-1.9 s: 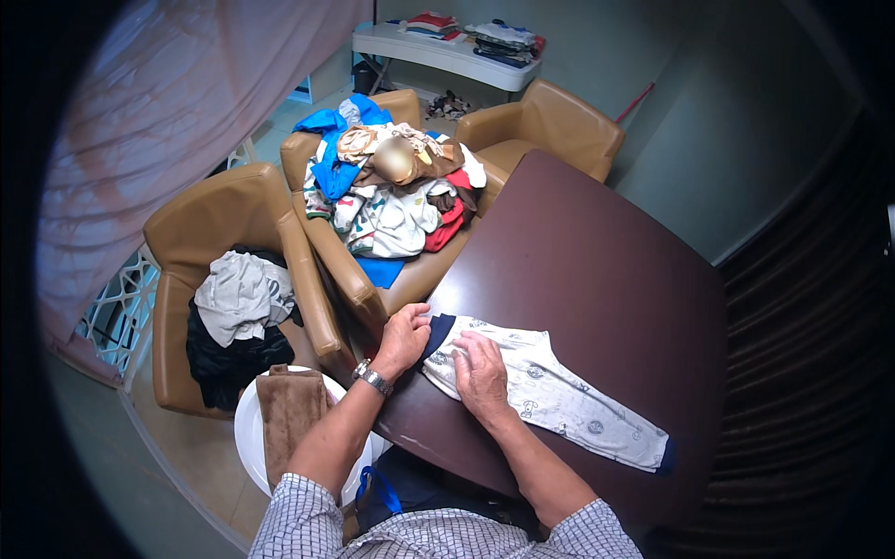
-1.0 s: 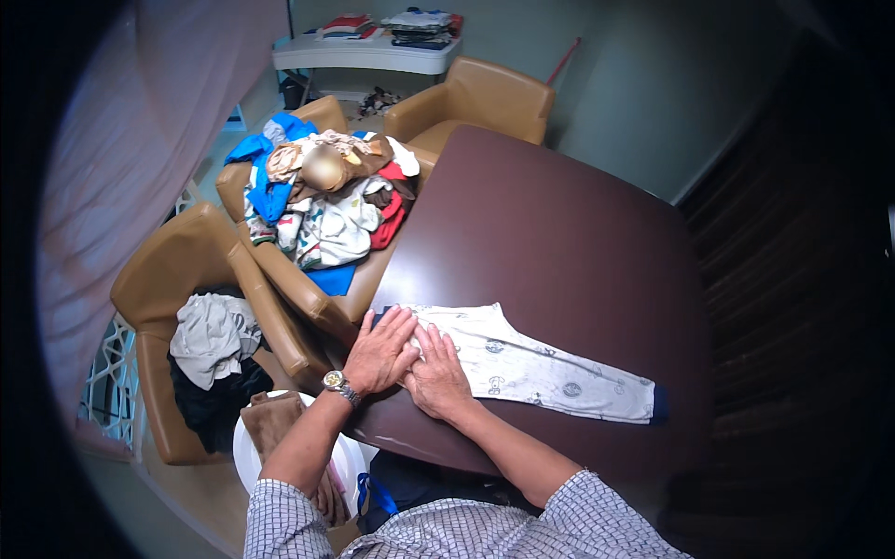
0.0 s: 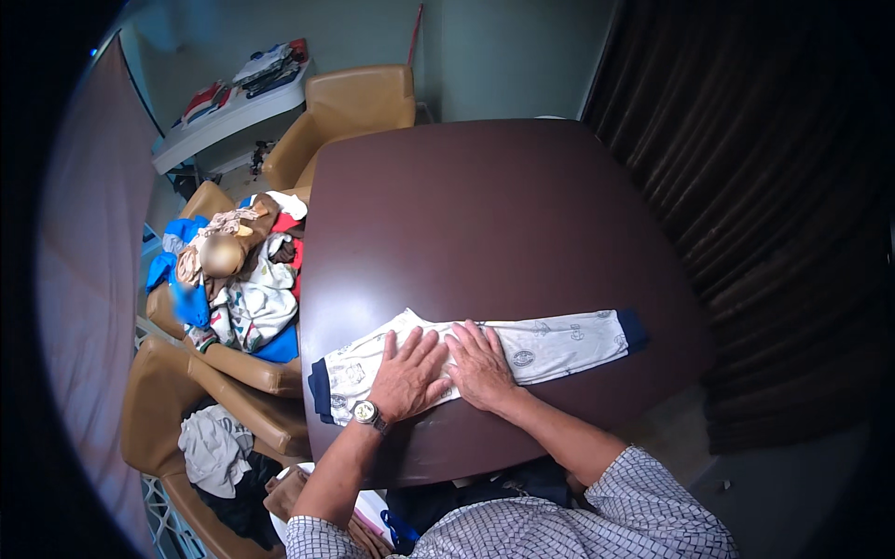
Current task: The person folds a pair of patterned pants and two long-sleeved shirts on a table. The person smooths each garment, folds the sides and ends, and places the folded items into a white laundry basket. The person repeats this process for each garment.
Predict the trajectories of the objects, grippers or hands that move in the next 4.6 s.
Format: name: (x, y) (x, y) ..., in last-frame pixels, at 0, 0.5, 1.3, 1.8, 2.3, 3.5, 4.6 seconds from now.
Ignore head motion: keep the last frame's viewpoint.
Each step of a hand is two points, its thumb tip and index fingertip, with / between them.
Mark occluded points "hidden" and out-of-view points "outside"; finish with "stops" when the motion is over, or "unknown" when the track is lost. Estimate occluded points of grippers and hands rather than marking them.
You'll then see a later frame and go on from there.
left hand: (449, 382)/(441, 344) (435, 389)/(416, 339) (374, 377)/(352, 345) (340, 382)/(322, 377) (332, 374)/(329, 378) (313, 373)/(302, 368) (378, 405)/(389, 397)
right hand: (447, 367)/(450, 337) (447, 367)/(456, 328) (515, 341)/(526, 306) (388, 393)/(386, 360) (383, 392)/(382, 361) (387, 393)/(383, 363) (390, 390)/(393, 382)

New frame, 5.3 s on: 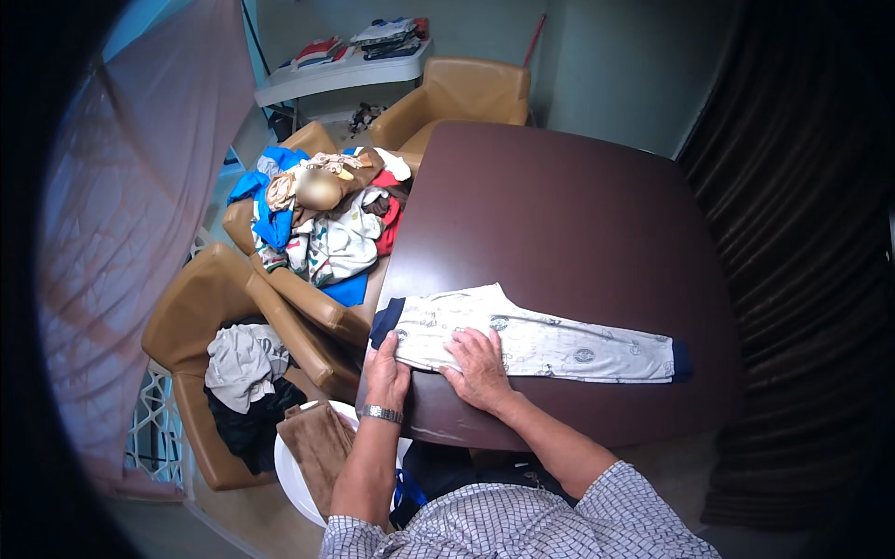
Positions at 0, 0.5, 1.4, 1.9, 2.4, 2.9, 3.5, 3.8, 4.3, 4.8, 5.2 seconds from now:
white patterned pants with navy cuffs: (529, 342) (527, 342) (561, 346) (577, 342) (608, 346) stops
left hand: (394, 332)/(393, 320) (384, 333)/(392, 327) (469, 317)/(468, 294) (590, 390)/(605, 361) (572, 386)/(585, 354) (569, 389)/(581, 359) (582, 379)/(585, 336) (573, 374)/(571, 330) (541, 347)/(526, 308) (551, 324)/(525, 316) (555, 337)/(547, 339)
right hand: (444, 371)/(448, 343) (443, 368)/(446, 340) (545, 323)/(530, 316) (598, 338)/(592, 329) (657, 347)/(662, 340) (659, 351)/(673, 342) (608, 361)/(629, 331) (633, 361)/(653, 334) (635, 355)/(653, 329) (649, 357)/(682, 331) (648, 360)/(681, 328)

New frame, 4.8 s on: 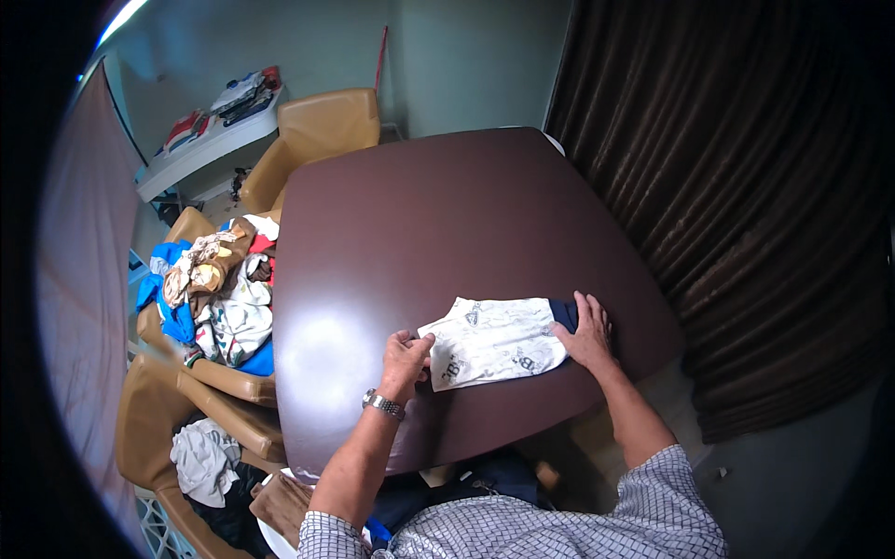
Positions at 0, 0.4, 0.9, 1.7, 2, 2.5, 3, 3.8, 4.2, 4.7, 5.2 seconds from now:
white patterned pants with navy cuffs: (495, 340) (497, 338) (434, 367) (288, 528) (314, 542) stops
gray FASHION bunny sweatshirt: (208, 453) (208, 453) (208, 453) (208, 453) (208, 453) (208, 453) (208, 453) (208, 453) (211, 458) (173, 444) (237, 329)
left hand: (432, 334)/(410, 334) (443, 344)/(438, 349) (378, 384)/(379, 387) outside outside outside (321, 535)/(298, 524) (232, 490)/(212, 479) (229, 498)/(228, 494) (133, 433)/(132, 432) (254, 324)/(241, 255)
right hand: (553, 329)/(579, 291) (553, 332)/(579, 288) (504, 347)/(510, 310) (290, 484)/(261, 456) (292, 495)/(261, 479) (276, 496)/(244, 477) (266, 471)/(240, 457) (288, 453)/(276, 440) (292, 458)/(282, 444) (285, 456)/(275, 441) (346, 376)/(348, 350)

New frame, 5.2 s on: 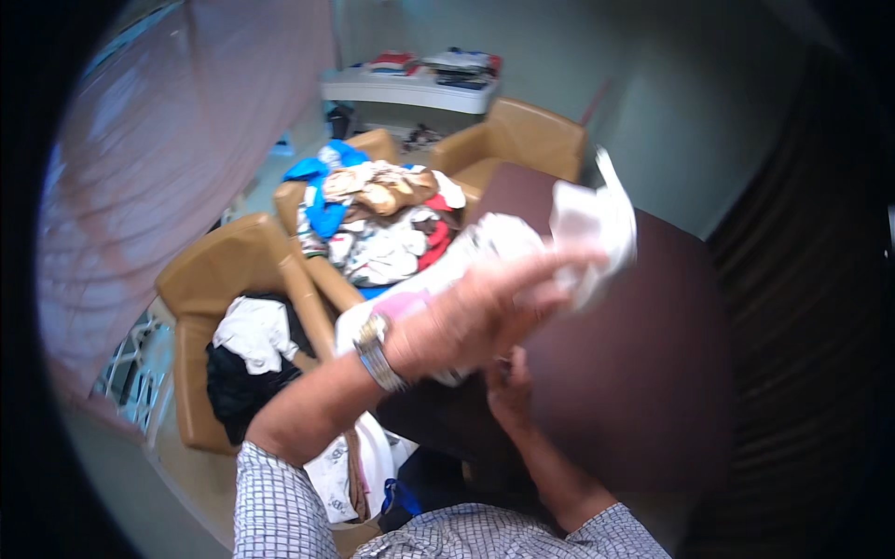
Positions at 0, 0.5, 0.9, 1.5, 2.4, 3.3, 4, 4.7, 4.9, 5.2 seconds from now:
gray FASHION bunny sweatshirt: (468, 279) (536, 392) (535, 389) (528, 393) (554, 405) (551, 378) stops
left hand: (550, 302)/(591, 256) (490, 409)/(502, 384) (495, 412)/(503, 395) (449, 397)/(435, 374) (489, 398)/(495, 370) (547, 343)/(542, 309) (546, 345)/(542, 311) (549, 360)/(545, 323) (544, 378)/(541, 339) (534, 376)/(530, 338)
right hand: (486, 362)/(498, 342) (623, 430)/(643, 420) (571, 425)/(598, 402) (542, 450)/(551, 436) (589, 424)/(607, 398) (581, 347)/(599, 327) (571, 333)/(590, 312) (578, 342)/(592, 319) (577, 339)/(591, 317) (599, 350)/(616, 331)

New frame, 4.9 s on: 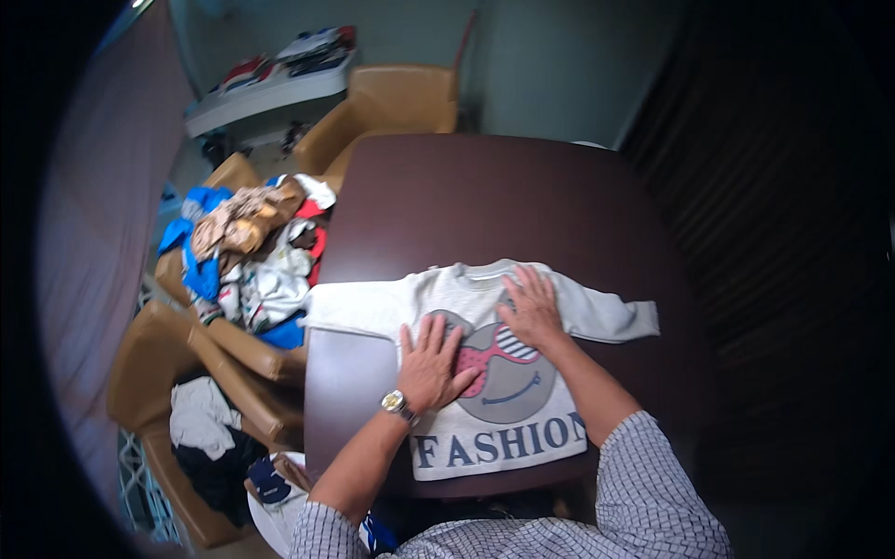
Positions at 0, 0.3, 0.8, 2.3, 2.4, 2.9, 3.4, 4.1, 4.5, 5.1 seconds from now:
left hand: (476, 369)/(456, 326) (464, 372)/(444, 331) (461, 373)/(443, 331) (552, 332)/(531, 285) (552, 332)/(531, 285) (552, 331)/(534, 287) (465, 379)/(450, 336) (452, 461)/(434, 413) (446, 477)/(432, 440) (437, 500)/(428, 462)
right hand: (501, 307)/(508, 277) (530, 311)/(543, 282) (631, 314)/(644, 298) (552, 438)/(566, 404) (561, 451)/(573, 423) (554, 389)/(575, 352) (514, 369)/(526, 335) (426, 359)/(426, 327) (417, 362)/(416, 329) (386, 391)/(382, 358)

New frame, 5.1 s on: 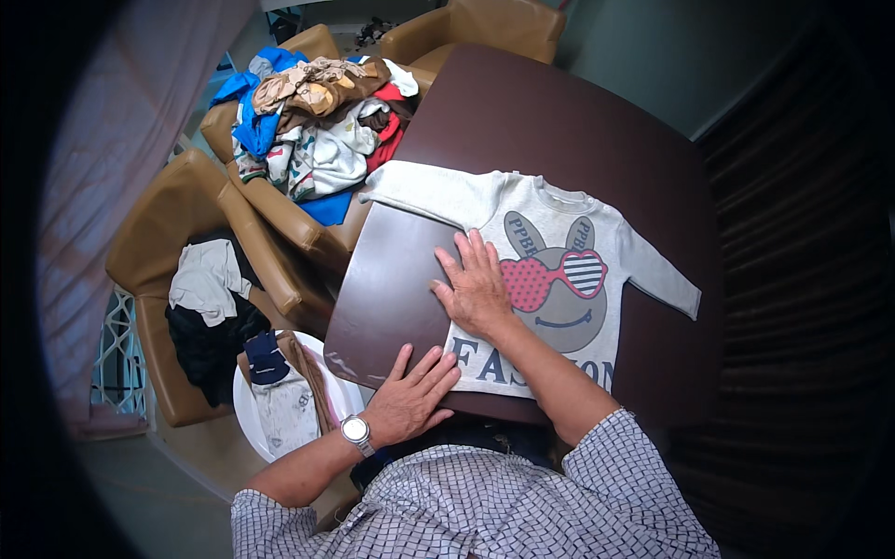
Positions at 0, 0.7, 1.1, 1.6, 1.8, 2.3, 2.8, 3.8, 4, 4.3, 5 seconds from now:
gray FASHION bunny sweatshirt: (543, 279) (543, 279) (543, 279) (543, 279) (543, 279) (543, 279) (543, 279) (544, 278) (538, 276) (513, 277) (519, 281)
left hand: (449, 415)/(455, 370) (467, 399)/(472, 352) (464, 408)/(469, 354) (464, 403)/(466, 351) (463, 407)/(467, 354) (465, 407)/(470, 356) (387, 245)/(365, 224) (354, 150)/(362, 152) (436, 124)/(435, 126) (568, 235)/(566, 209) (512, 255)/(509, 216)
right hand: (434, 284)/(440, 248) (434, 281)/(441, 244) (433, 281)/(441, 245) (429, 287)/(437, 250) (430, 297)/(435, 258) (438, 259)/(443, 225) (446, 249)/(459, 215) (454, 217)/(476, 194) (507, 187)/(515, 175) (578, 210)/(571, 211) (568, 233)/(587, 221)

